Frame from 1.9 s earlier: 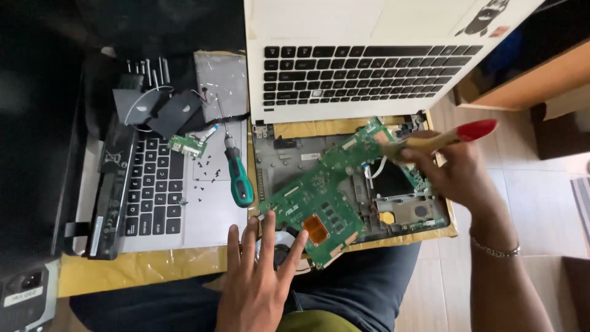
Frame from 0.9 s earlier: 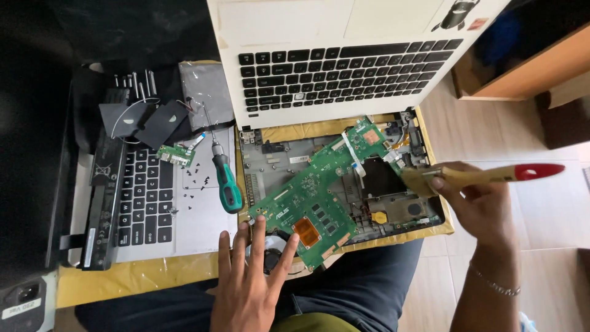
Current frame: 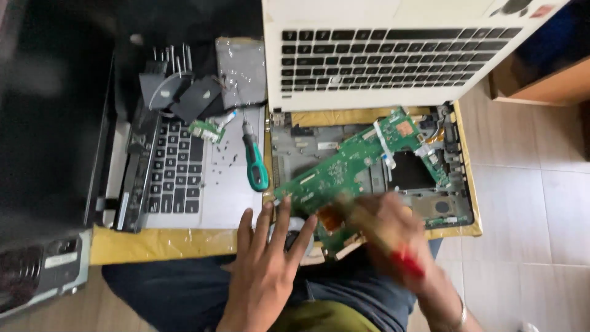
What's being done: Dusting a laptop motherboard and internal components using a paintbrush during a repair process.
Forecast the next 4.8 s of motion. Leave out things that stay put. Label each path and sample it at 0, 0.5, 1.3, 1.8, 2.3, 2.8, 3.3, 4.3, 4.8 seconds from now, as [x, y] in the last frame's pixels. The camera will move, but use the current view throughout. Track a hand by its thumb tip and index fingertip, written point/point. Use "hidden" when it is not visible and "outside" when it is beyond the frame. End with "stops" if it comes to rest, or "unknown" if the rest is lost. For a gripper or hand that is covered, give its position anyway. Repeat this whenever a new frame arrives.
wooden paintbrush with red tip: [380, 236] [352, 289] [368, 225] [444, 243] [469, 252] [462, 251] [583, 327] [430, 259] [382, 316]
green laptop motherboard with attached cooling fan: [341, 175] [344, 175] [347, 172] [356, 182] [367, 189] [374, 188] [388, 193] [362, 202] [362, 200]
left hand: [290, 253]/[313, 215] [298, 254]/[299, 225] [296, 252]/[299, 218] [305, 263]/[310, 244] [333, 277]/[342, 260] [336, 280]/[351, 256] [357, 295]/[347, 247] [284, 239]/[299, 225] [283, 233]/[300, 221]
right hand: [352, 230]/[349, 219] [335, 268]/[326, 261] [342, 228]/[332, 221] [383, 238]/[385, 217] [402, 250]/[403, 228] [404, 249]/[404, 231] [539, 312]/[526, 281] [381, 235]/[389, 226] [350, 287]/[346, 277]

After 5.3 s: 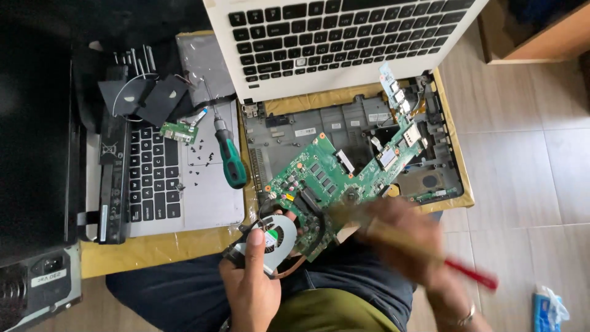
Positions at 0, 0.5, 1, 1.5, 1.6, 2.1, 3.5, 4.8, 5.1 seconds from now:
wooden paintbrush with red tip: [413, 247] [385, 267] [381, 233] [324, 295] [356, 258] [354, 277] [421, 183] [437, 231] [460, 202]
green laptop motherboard with attached cooling fan: [337, 190] [341, 191] [342, 188] [342, 189] [347, 189] [346, 190] [340, 200] [348, 196] [352, 194]
left hand: [260, 238]/[277, 224] [263, 233]/[279, 218] [266, 229]/[285, 235] [252, 236]/[283, 219] [238, 234]/[276, 217] [265, 238]/[278, 237] [295, 253]/[302, 241] [298, 257]/[297, 234] [292, 252]/[296, 230]
right hand: [363, 231]/[360, 227] [344, 242]/[340, 235] [332, 218]/[332, 207] [307, 284]/[300, 273] [306, 254]/[306, 245] [309, 252]/[304, 242] [368, 185]/[370, 179] [383, 214]/[388, 206] [412, 193]/[415, 180]

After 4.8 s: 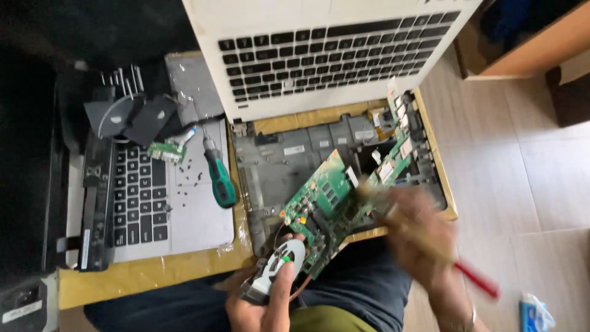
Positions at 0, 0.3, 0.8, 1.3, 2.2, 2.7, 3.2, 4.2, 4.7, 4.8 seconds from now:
wooden paintbrush with red tip: [426, 240] [447, 210] [438, 219] [472, 164] [398, 269] [412, 236] [409, 256] [477, 184] [496, 201] [498, 206]
green laptop motherboard with attached cooling fan: [339, 207] [343, 205] [340, 203] [342, 203] [338, 199] [333, 213] [340, 202] [347, 236] [356, 238] [356, 239]
left hand: [291, 270]/[289, 246] [285, 264]/[288, 242] [281, 262]/[283, 243] [282, 268]/[280, 247] [282, 271]/[283, 245] [290, 276]/[290, 248] [279, 263]/[280, 241] [235, 265]/[251, 237] [228, 288]/[245, 227] [237, 276]/[248, 219]
right hand: [374, 223]/[378, 215] [401, 201]/[403, 189] [398, 207]/[399, 192] [422, 168]/[427, 153] [357, 257]/[353, 242] [353, 214]/[355, 199] [369, 251]/[364, 246] [466, 198]/[446, 190] [484, 215]/[464, 199] [486, 217]/[465, 202]

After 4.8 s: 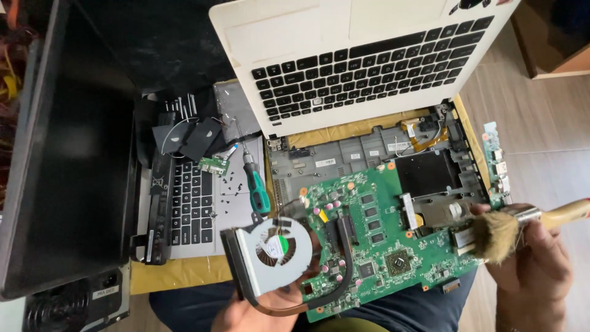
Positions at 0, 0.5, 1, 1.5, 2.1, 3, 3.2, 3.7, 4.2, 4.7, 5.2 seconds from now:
wooden paintbrush with red tip: [549, 219] [495, 238] [425, 255] [482, 267] [472, 272] [543, 218] [526, 210] [523, 214] [520, 219] [500, 252] [462, 259]
green laptop motherboard with attached cooling fan: [383, 251] [340, 255] [282, 271] [246, 236] [245, 257] [259, 263] [277, 247] [310, 211] [306, 202] [304, 194] [302, 201]
left hand: [267, 281]/[278, 229] [270, 289]/[289, 252] [399, 306]/[346, 219] [338, 272]/[310, 205] [324, 296]/[319, 237] [325, 290]/[325, 246] [346, 274]/[340, 230] [387, 253]/[369, 199] [376, 243]/[359, 194] [375, 237]/[364, 205] [353, 242]/[339, 231]
right hand: [535, 232]/[509, 214] [485, 244]/[462, 223] [425, 262]/[394, 240] [434, 264]/[417, 244] [416, 259]/[415, 241] [485, 195]/[488, 185] [476, 190]/[480, 178] [482, 194]/[481, 186] [479, 197]/[487, 180] [457, 228]/[460, 210] [420, 251]/[419, 219]

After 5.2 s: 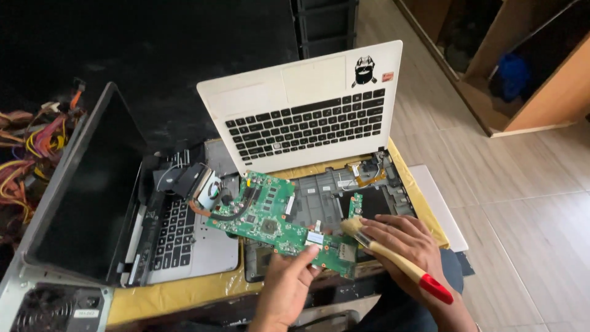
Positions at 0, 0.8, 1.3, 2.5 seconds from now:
green laptop motherboard with attached cooling fan: [270, 219] [278, 231] [270, 229] [263, 268]
left hand: [312, 254]/[303, 247] [196, 258]/[184, 242] [199, 208]/[199, 227] [190, 277]/[177, 258]
right hand: [364, 256]/[361, 230] [372, 260]/[369, 238] [378, 255]/[372, 234] [373, 257]/[367, 237]

